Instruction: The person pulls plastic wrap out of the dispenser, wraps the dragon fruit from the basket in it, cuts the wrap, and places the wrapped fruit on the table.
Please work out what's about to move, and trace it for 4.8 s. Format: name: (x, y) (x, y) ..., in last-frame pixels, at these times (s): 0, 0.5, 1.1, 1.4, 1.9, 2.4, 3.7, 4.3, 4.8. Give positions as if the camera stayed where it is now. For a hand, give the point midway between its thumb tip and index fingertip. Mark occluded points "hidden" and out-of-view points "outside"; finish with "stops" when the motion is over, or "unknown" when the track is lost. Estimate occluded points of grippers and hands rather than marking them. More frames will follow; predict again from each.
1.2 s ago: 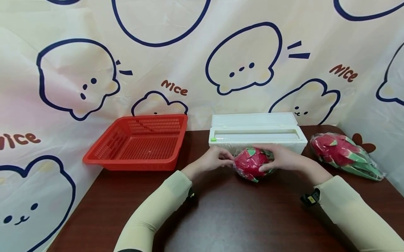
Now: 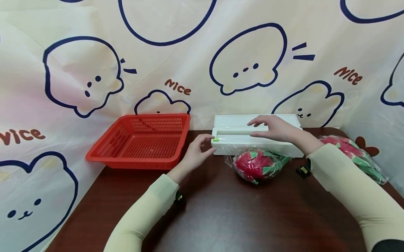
small green slide cutter: (216, 139) (216, 139) (216, 139) (216, 139) (216, 139) (219, 139) (229, 139) (233, 139) (245, 140)
left hand: (211, 143) (214, 136) stops
right hand: (245, 131) (224, 131) (212, 136) (210, 138) (212, 140) (215, 140) (226, 141) (230, 142) (242, 141)

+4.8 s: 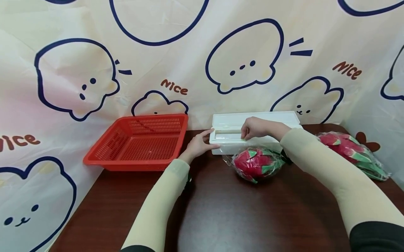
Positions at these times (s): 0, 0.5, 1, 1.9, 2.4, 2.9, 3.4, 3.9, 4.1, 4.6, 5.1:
small green slide cutter: (243, 139) (249, 139) (253, 139) (263, 138) (275, 138) (279, 138) (282, 139) (293, 138) (299, 138) (304, 137) (305, 138)
right hand: (240, 140) (246, 140) (250, 140) (259, 140) (270, 140) (275, 140) (278, 140) (289, 140) (294, 140) (299, 139) (299, 134)

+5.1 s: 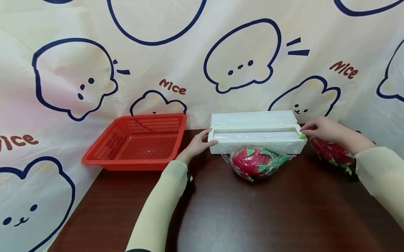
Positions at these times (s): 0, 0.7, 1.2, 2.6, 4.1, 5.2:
sheet of clear plastic wrap: (256, 155) (256, 153) (256, 153) (257, 159) (255, 161) (253, 163)
left hand: (210, 135) (218, 138) (218, 143) (221, 156) (239, 160) (236, 158)
right hand: (296, 133) (289, 139) (291, 141) (287, 154) (267, 152) (263, 166)

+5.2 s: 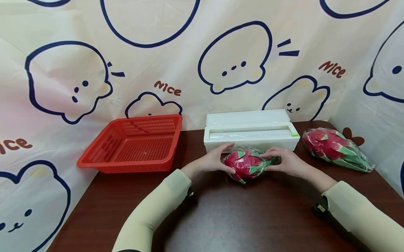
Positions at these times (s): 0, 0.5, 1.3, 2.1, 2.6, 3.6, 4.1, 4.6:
left hand: (231, 157) (234, 160) (235, 156) (232, 151) (232, 153) (234, 165) (233, 164) (216, 165)
right hand: (258, 163) (250, 156) (245, 153) (249, 156) (248, 154) (251, 154) (251, 155) (267, 163)

